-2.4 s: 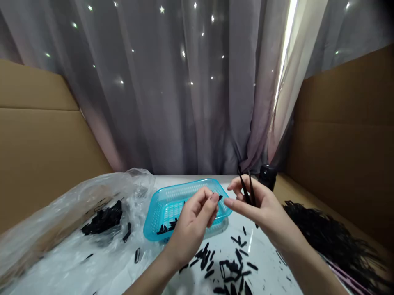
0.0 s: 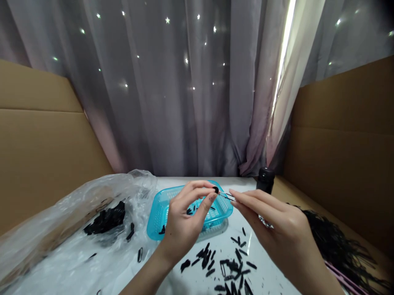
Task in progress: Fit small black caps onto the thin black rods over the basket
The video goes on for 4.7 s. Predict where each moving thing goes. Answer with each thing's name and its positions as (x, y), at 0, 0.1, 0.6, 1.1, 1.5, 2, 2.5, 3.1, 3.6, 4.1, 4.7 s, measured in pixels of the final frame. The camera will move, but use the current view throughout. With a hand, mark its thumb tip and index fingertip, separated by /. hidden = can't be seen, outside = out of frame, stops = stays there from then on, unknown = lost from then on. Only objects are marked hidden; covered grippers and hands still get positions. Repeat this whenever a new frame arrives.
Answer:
small black cap piece: (215, 190) (216, 191) (218, 193) (218, 193) (218, 194) (218, 196) (221, 196) (221, 198) stops
left hand: (214, 195)/(218, 198) (213, 195)/(218, 199) (215, 198)/(221, 200) (216, 198)/(222, 201) (216, 199)/(222, 203) (216, 197)/(222, 206) (219, 197)/(225, 204) (218, 201)/(224, 206) (216, 202)/(223, 204) (215, 200)/(221, 206) (219, 201)/(221, 212)
right hand: (239, 206)/(229, 198) (239, 205)/(228, 199) (242, 207)/(230, 200) (242, 207)/(231, 199) (246, 206)/(232, 199) (245, 209)/(229, 199) (250, 214)/(234, 207) (245, 211)/(236, 202) (247, 209)/(235, 202) (249, 206)/(235, 203) (245, 207)/(235, 198)

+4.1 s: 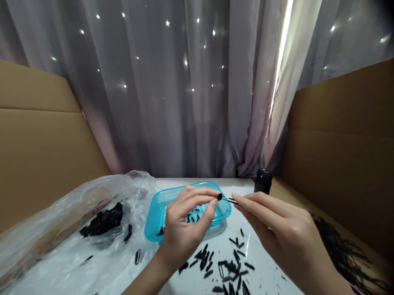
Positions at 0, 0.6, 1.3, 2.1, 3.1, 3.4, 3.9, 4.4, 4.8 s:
black tweezers: (247, 210) (248, 210) (250, 213) (254, 213) (245, 211) (222, 269) (248, 214) (251, 214) (251, 214)
left hand: (214, 200)/(220, 207) (217, 201)/(220, 212) (213, 199)/(218, 209) (217, 209)/(226, 209) (212, 206)/(221, 207) (215, 196)/(220, 202) (213, 203)/(216, 211) stops
right hand: (247, 206)/(233, 203) (244, 207)/(233, 198) (245, 212)/(234, 204) (253, 212)/(237, 204) (242, 209)/(232, 207) (224, 252)/(211, 251) (243, 213)/(232, 210) (247, 216)/(237, 207) (249, 215)/(237, 206)

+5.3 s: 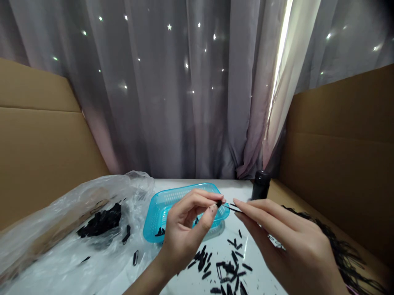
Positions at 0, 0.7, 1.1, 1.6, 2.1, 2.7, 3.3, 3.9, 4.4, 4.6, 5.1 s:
black tweezers: (249, 215) (252, 217) (249, 216) (247, 215) (239, 230) (248, 216) stops
left hand: (214, 206)/(221, 213) (214, 215)/(224, 216) (213, 213)/(223, 216) (215, 207)/(219, 215) (219, 204)/(219, 216) (218, 204)/(218, 215) (214, 204)/(217, 211) (215, 207)/(222, 212) (212, 210)/(219, 217) (212, 211)/(218, 216) (216, 206)/(220, 215)
right hand: (246, 217)/(235, 206) (245, 216)/(235, 212) (248, 215)/(235, 211) (246, 217)/(235, 213) (241, 227)/(229, 225) (246, 217)/(232, 213) (244, 217)/(234, 214) (245, 216)/(234, 211) (243, 218)/(232, 214) (245, 217)/(233, 210) (244, 219)/(233, 213)

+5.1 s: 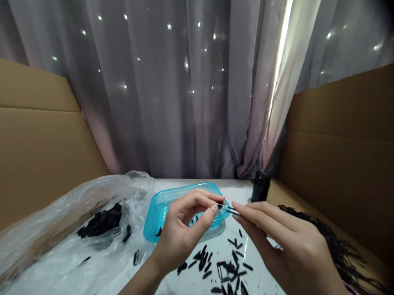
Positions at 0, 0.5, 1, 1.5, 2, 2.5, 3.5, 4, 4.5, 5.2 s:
black tweezers: (247, 216) (249, 219) (253, 222) (247, 219) (252, 214) (248, 214) (232, 235) (252, 217) (250, 217) (264, 215)
left hand: (216, 206)/(221, 215) (216, 210)/(223, 215) (216, 210)/(219, 218) (212, 208)/(215, 217) (214, 202)/(216, 211) (217, 203)/(219, 210) (216, 201)/(219, 207) (214, 207)/(216, 209) (218, 207)/(219, 210) (219, 211)/(220, 215)
right hand: (244, 219)/(234, 213) (245, 221)/(234, 214) (240, 221)/(233, 221) (233, 217)/(224, 218) (246, 213)/(236, 207) (244, 216)/(232, 211) (230, 233)/(215, 232) (246, 217)/(238, 210) (245, 219)/(234, 211) (260, 215)/(246, 208)

